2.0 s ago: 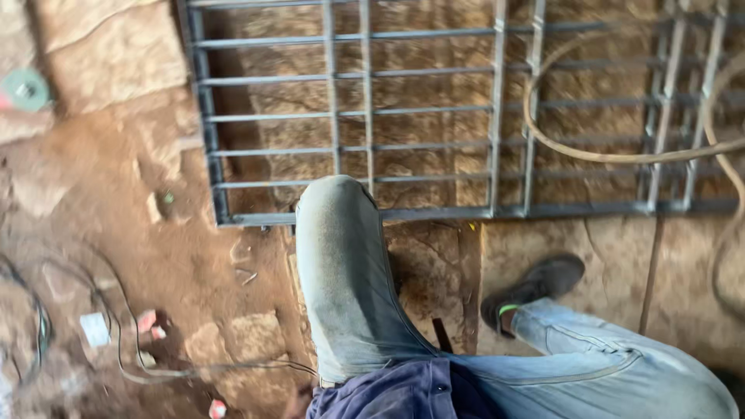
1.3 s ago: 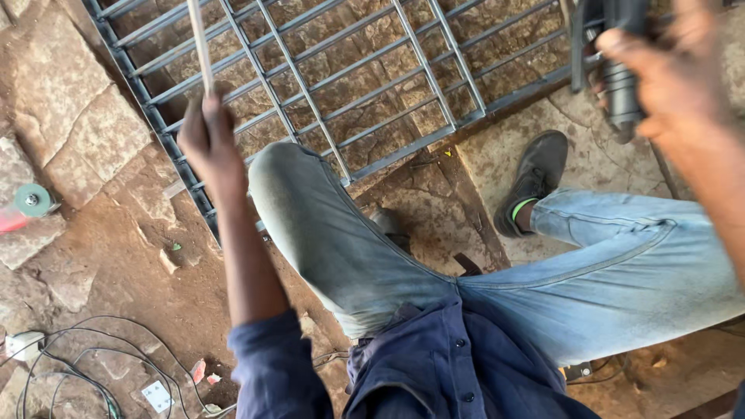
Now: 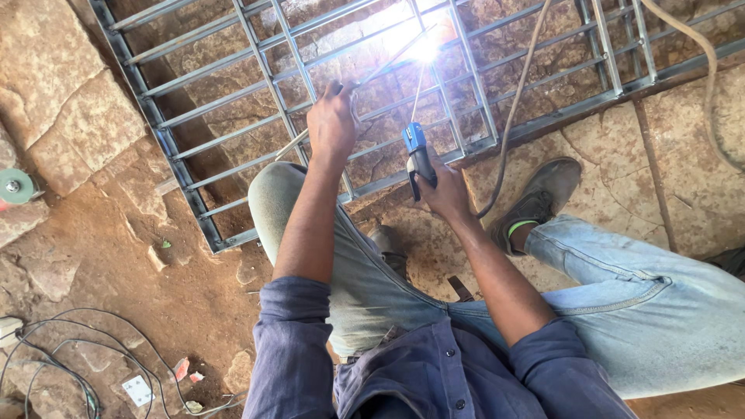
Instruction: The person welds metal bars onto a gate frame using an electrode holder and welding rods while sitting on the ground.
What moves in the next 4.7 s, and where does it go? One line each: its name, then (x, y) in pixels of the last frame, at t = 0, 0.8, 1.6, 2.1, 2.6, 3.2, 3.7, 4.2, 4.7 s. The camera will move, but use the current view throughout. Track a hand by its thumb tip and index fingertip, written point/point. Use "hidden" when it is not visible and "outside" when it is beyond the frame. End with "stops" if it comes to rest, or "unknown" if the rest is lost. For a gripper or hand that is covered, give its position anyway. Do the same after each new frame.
blue and black electrode holder: (419, 157) (418, 153) (423, 146) (423, 136) (433, 138) (436, 132) stops
bunch of welding rods: (353, 91) (336, 103) (336, 112) (351, 100) (345, 104) (342, 107) stops
left hand: (348, 98)/(353, 84) (350, 101)/(353, 92) (355, 90)/(355, 96) (353, 103)/(361, 83) (345, 107)/(355, 96) (341, 112)/(348, 98) stops
right hand: (416, 177)/(430, 143) (416, 172)/(427, 141) (417, 164)/(428, 137) (419, 156)/(432, 123) (427, 157)/(443, 122) (429, 153)/(442, 133) (427, 153)/(440, 142) (427, 154)/(443, 130) (428, 151)/(448, 120)

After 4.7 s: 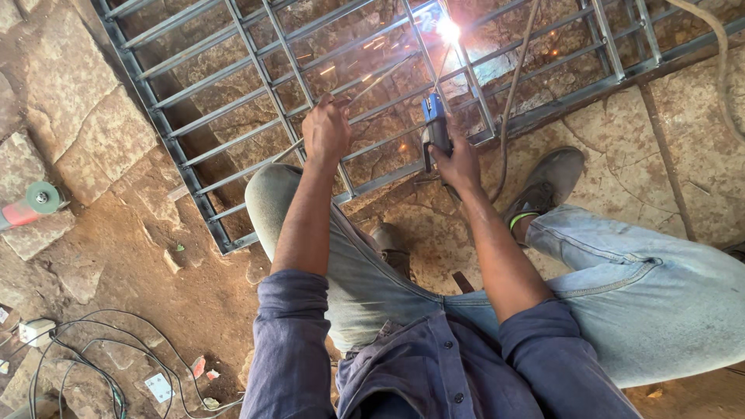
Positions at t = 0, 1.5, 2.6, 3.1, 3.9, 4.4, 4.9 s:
blue and black electrode holder: (436, 126) (435, 208) (436, 209) (445, 193) (447, 189) (439, 191) (439, 182)
bunch of welding rods: (340, 111) (372, 104) (376, 105) (377, 106) (370, 109) (365, 105) (361, 104)
left hand: (344, 110)/(343, 103) (381, 87)/(380, 84) (376, 99)/(384, 93) (376, 103)/(383, 98) (377, 106)/(377, 99) (374, 104)/(373, 105) (368, 99)/(366, 95)
right hand: (429, 148)/(448, 116) (438, 233)/(449, 196) (434, 231)/(448, 193) (443, 215)/(461, 180) (443, 212)/(464, 176) (437, 206)/(457, 175) (435, 199)/(454, 167)

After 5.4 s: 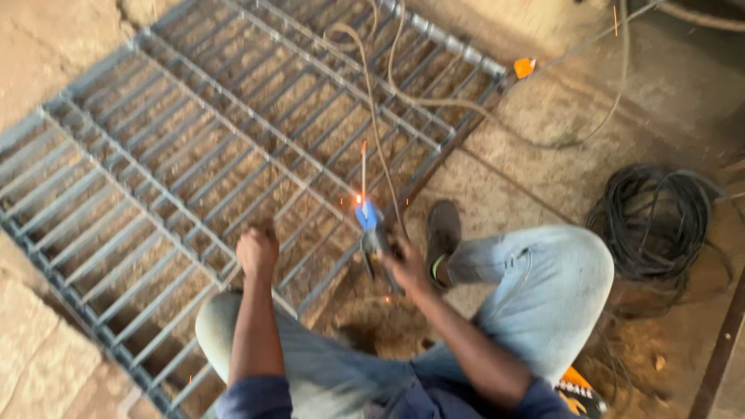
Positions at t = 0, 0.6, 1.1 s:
blue and black electrode holder: (376, 236) (345, 216) (313, 248)
bunch of welding rods: (265, 236) (210, 294) (145, 366)
left hand: (271, 224)/(268, 230) (216, 292)/(220, 278) (152, 353)/(160, 345)
right hand: (375, 254)/(380, 235) (338, 229)/(338, 220) (311, 268)/(309, 253)

